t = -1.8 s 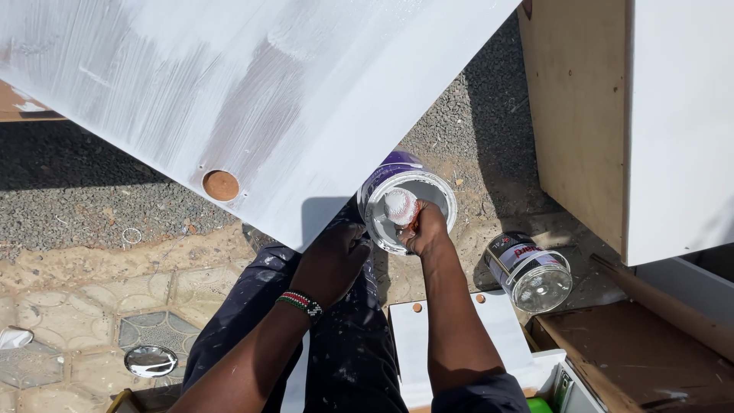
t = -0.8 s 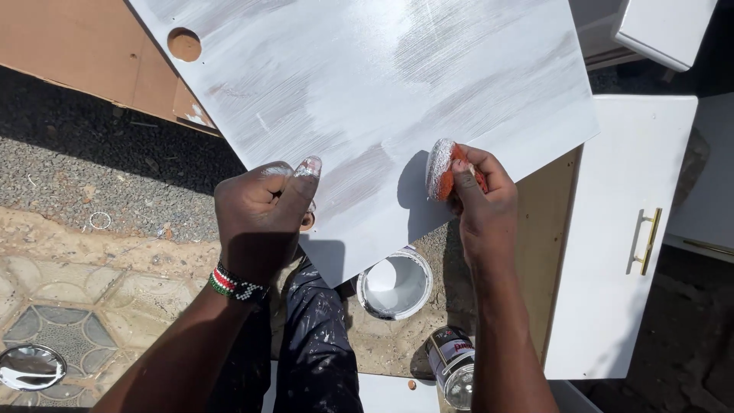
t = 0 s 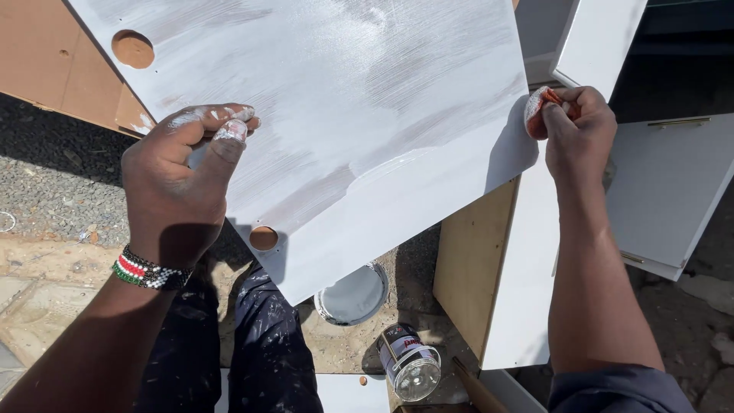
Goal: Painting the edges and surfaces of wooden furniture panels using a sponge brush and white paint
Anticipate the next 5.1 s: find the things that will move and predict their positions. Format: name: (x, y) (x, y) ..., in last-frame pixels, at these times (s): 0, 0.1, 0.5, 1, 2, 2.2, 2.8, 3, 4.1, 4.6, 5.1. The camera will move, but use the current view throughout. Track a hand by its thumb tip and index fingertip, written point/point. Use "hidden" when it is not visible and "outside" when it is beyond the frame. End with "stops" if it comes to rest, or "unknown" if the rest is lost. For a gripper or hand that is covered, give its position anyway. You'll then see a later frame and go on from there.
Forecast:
orange sponge paint applicator: (540, 112) (446, 160) (464, 152) (266, 241) (501, 88) (206, 221) (359, 124) (353, 171) (340, 278) (343, 285) (340, 270)
left hand: (232, 132)/(244, 123) (225, 117)/(235, 118) (223, 123)/(242, 113) (251, 95)/(270, 84) (175, 91)/(195, 90) (176, 77)/(207, 81) (144, 91)/(179, 96) (180, 143)/(203, 146) (327, 328)/(322, 314) (334, 327)/(330, 315) (330, 326)/(323, 315)
right hand: (555, 112)/(550, 106) (461, 163)/(452, 160) (482, 160)/(476, 152) (257, 275)/(254, 248) (519, 92)/(513, 85) (189, 234)/(201, 246) (367, 136)/(367, 139) (143, 288)/(156, 274) (348, 277)/(345, 270) (346, 284)/(343, 283) (346, 275)/(342, 277)

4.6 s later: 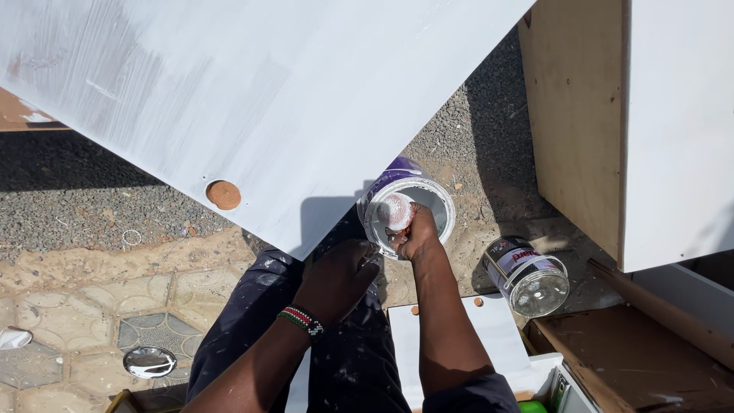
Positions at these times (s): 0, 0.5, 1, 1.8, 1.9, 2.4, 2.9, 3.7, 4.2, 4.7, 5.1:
orange sponge paint applicator: (397, 212) (394, 197) (396, 213) (393, 216) (408, 223) (424, 50) outside (100, 180) (187, 16) outside outside
left hand: (376, 263)/(376, 250) (373, 262)/(371, 252) (372, 262)/(372, 252) (386, 272)/(387, 264) (392, 289)/(377, 298) (123, 92)/(122, 98) outside outside outside outside outside
right hand: (400, 211)/(396, 211) (402, 201)/(400, 204) (395, 213)/(393, 213) (400, 211)/(399, 218) (418, 206)/(405, 214) (466, 15)/(430, 22) outside (101, 203)/(85, 183) (202, 10)/outside outside outside

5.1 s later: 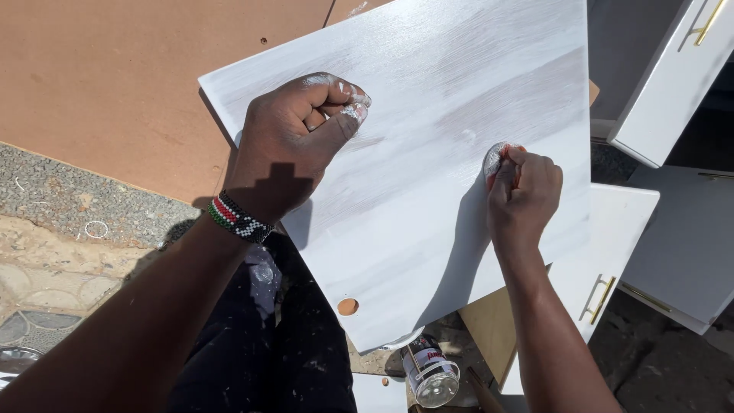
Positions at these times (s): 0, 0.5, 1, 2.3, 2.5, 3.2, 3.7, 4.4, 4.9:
orange sponge paint applicator: (498, 163) (346, 215) (271, 223) (383, 294) (387, 303) (397, 316) (494, 358) (434, 139) (617, 77)
left hand: (357, 111)/(363, 109) (371, 109)/(371, 113) (337, 120)/(336, 117) (367, 339)/(365, 316) (372, 332)/(374, 314) (375, 331)/(373, 313) outside (375, 55)/(373, 18) (417, 24)/(392, 2)
right hand: (518, 167)/(508, 153) (350, 236)/(342, 216) (267, 227)/(275, 240) (385, 298)/(386, 294) (394, 309)/(393, 307) (400, 319)/(399, 319) (509, 368)/(486, 346) (445, 147)/(442, 131) (633, 78)/(623, 66)

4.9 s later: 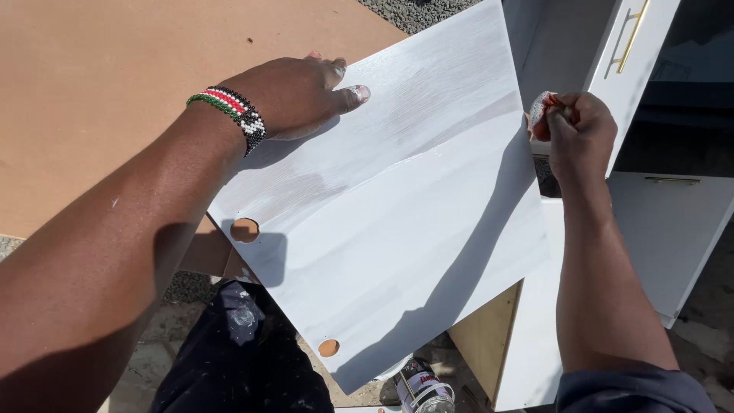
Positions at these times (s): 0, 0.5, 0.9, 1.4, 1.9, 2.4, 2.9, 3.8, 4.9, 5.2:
orange sponge paint applicator: (545, 116) (438, 169) (251, 264) (294, 225) (436, 131) (540, 68) (278, 277) (373, 332) (369, 345) (375, 349)
white cabinet door with two hinge holes: (384, 189) (395, 189) (401, 195) (403, 193) (400, 186) (399, 192) (396, 201) stops
left hand: (363, 92)/(341, 68) (376, 96)/(341, 93) (383, 97)/(343, 99) (386, 80)/(336, 113) (376, 68)/(344, 67) (369, 58)/(341, 68) (350, 45)/(344, 42) (350, 387)/(338, 364) (339, 377)/(335, 370) (342, 376)/(342, 372)
right hand: (558, 116)/(548, 106) (455, 175)/(445, 170) (247, 287)/(246, 270) (295, 241)/(297, 228) (439, 142)/(432, 135) (559, 73)/(557, 60) (299, 265)/(290, 266) (374, 337)/(377, 328) (367, 347)/(370, 344) (378, 348)/(380, 350)

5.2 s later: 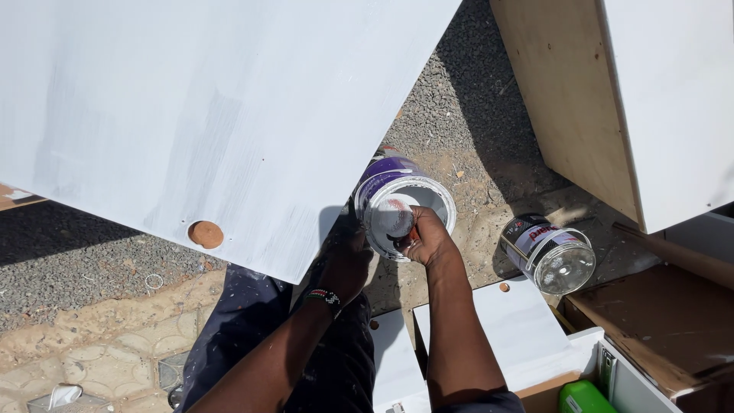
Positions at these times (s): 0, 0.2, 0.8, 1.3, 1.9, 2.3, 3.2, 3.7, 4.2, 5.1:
orange sponge paint applicator: (396, 219) (438, 226) outside outside outside outside outside outside outside outside
left hand: (374, 263)/(380, 259) (392, 263)/(401, 259) outside outside outside unknown
right hand: (400, 215)/(403, 217) (439, 205)/(427, 216) outside outside outside outside outside outside outside outside

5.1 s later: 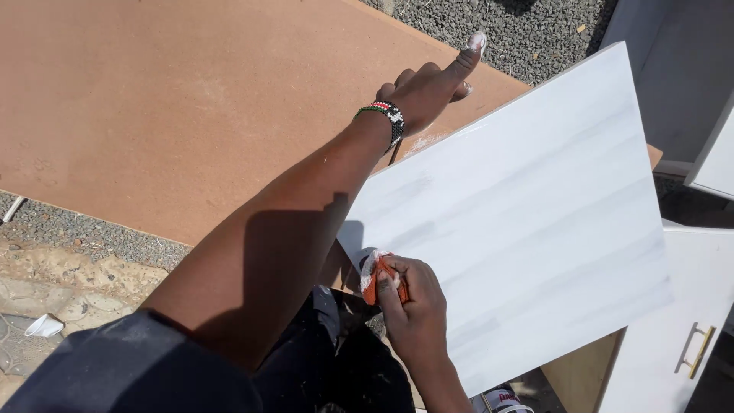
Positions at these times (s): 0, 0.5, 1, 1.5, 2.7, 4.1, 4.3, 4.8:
orange sponge paint applicator: (375, 275) (565, 308) outside (711, 176) (200, 61) (363, 375) (372, 407) outside
white cabinet door with two hinge holes: (510, 229) (510, 229) (506, 250) (498, 243) outside hidden hidden hidden
left hand: (478, 44)/(469, 107) (321, 242)/(332, 255) (390, 294)/(369, 290) (375, 306)/(376, 296) outside (279, 329)/(290, 331) (320, 378)/(308, 371) (326, 398)/(329, 396)
right hand: (387, 277)/(384, 260) (548, 322)/(586, 307) (704, 249)/(698, 240) (679, 185)/(673, 181) (180, 81)/(187, 69) (339, 381)/(350, 355) (357, 403)/(365, 381) outside

